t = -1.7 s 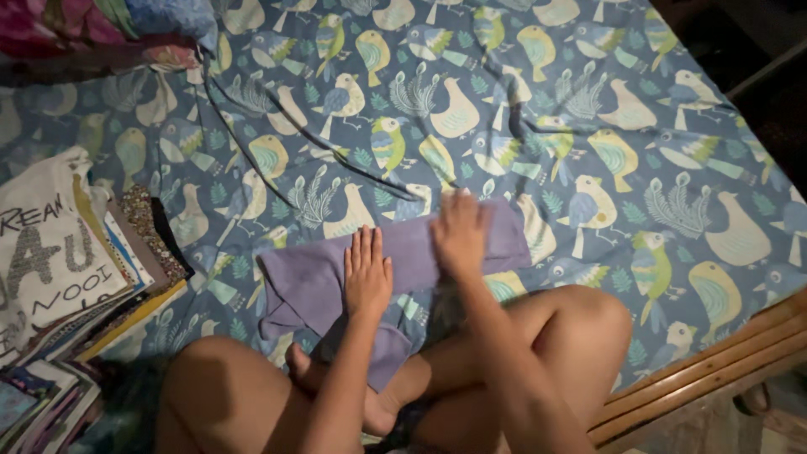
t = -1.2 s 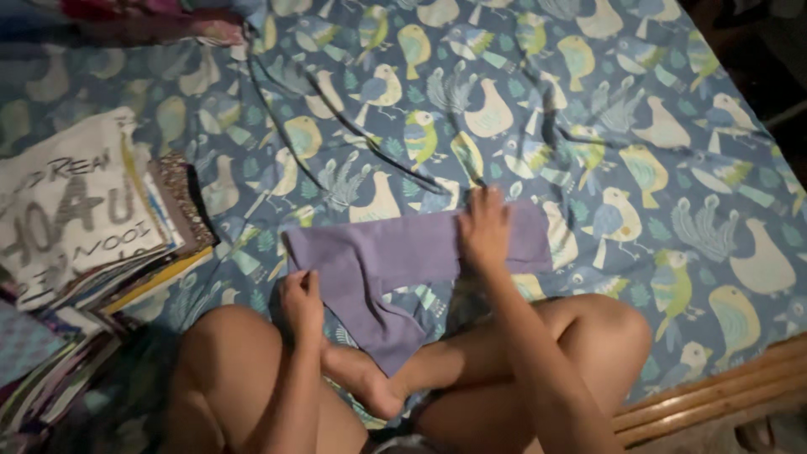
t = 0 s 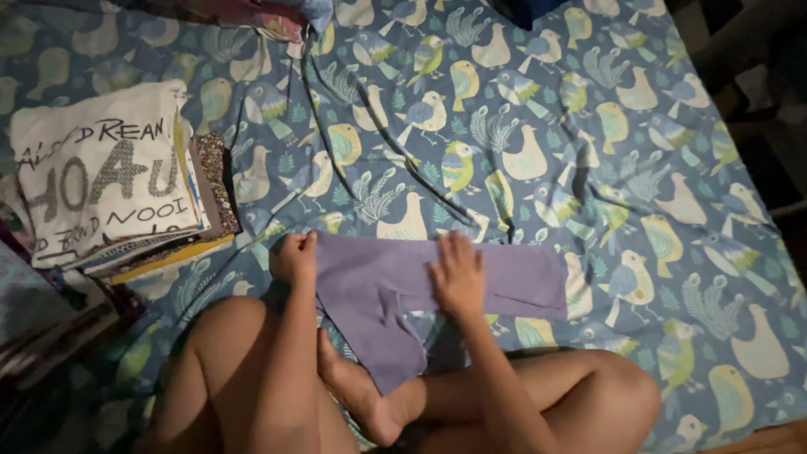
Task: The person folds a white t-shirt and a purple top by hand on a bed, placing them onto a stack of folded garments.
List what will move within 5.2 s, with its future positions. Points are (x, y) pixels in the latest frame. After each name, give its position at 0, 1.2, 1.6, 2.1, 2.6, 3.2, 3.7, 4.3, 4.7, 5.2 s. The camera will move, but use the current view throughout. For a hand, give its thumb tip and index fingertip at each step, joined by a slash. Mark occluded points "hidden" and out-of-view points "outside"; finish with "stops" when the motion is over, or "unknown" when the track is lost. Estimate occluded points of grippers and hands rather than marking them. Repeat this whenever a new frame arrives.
purple top: (416, 275) (428, 284) (426, 283) (431, 279) (433, 277) (435, 280) (433, 277) (388, 276) (373, 275) (354, 272)
left hand: (315, 232)/(306, 238) (331, 259)/(327, 239) (325, 245)/(333, 236) (326, 240)/(331, 235) (348, 235)/(346, 228) (351, 255)/(324, 224) (430, 311)/(424, 276) (425, 331)/(420, 310) (424, 339)/(416, 309) (388, 263)/(385, 237)
right hand: (434, 263)/(446, 236) (383, 410)/(375, 376) (389, 365)/(386, 362) (473, 250)/(472, 253) (446, 252)/(455, 229) (457, 259)/(479, 235) (548, 271)/(573, 275) (412, 263)/(425, 243) (343, 307)/(343, 280) (396, 265)/(401, 241)

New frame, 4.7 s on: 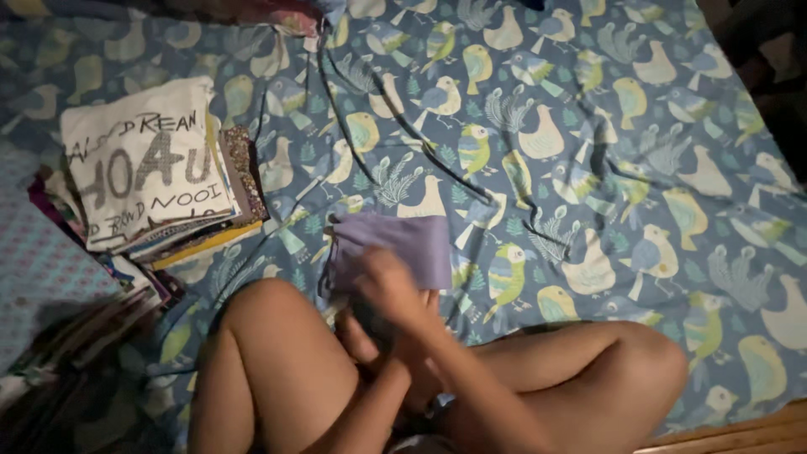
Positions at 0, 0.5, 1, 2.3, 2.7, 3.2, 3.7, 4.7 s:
purple top: (391, 252) (370, 250) (377, 245) (380, 247) (392, 256) (363, 250) (342, 281) (168, 176)
left hand: (442, 313)/(433, 285) (405, 241)/(400, 216) (366, 227)/(351, 200) (365, 226)/(352, 200) (367, 237)/(355, 211) (333, 263)/(350, 265) (294, 255)/(345, 240) (122, 166)/(102, 143)
right hand: (363, 281)/(362, 256) (412, 243)/(416, 219) (396, 233)/(417, 206) (408, 230)/(427, 206) (426, 246)/(450, 224) (389, 276)/(408, 251) (373, 310)/(389, 277) (236, 160)/(241, 126)

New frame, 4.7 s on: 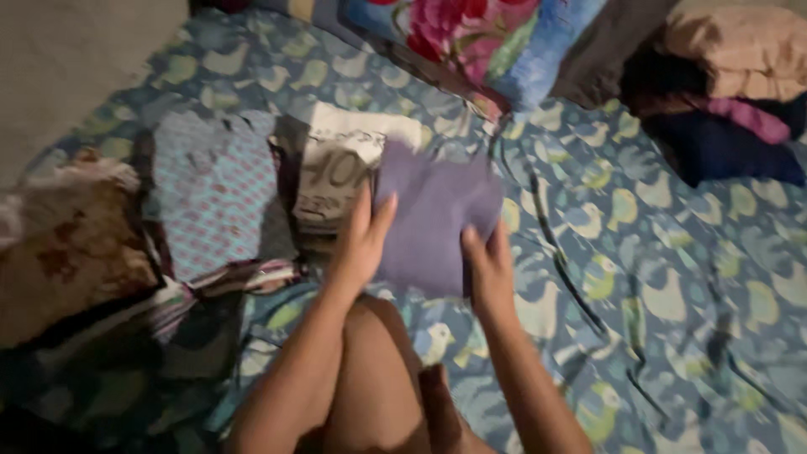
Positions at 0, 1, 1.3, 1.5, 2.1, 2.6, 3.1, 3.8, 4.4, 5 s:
purple top: (431, 224) (367, 149) (370, 145) (371, 144) (374, 153) (363, 177) stops
left hand: (392, 199)/(380, 174) (365, 152)/(354, 121) (366, 152)/(354, 127) (363, 141)/(353, 119) (362, 151)/(353, 128) (372, 183)/(365, 155) (476, 326)/(507, 322) (466, 339)/(504, 333) stops
right hand: (469, 230)/(475, 203) (362, 159)/(378, 125) (367, 157)/(383, 133) (369, 144)/(380, 119) (381, 161)/(390, 134) (456, 320)/(468, 296) (617, 397)/(590, 365) (650, 440)/(618, 399) stops

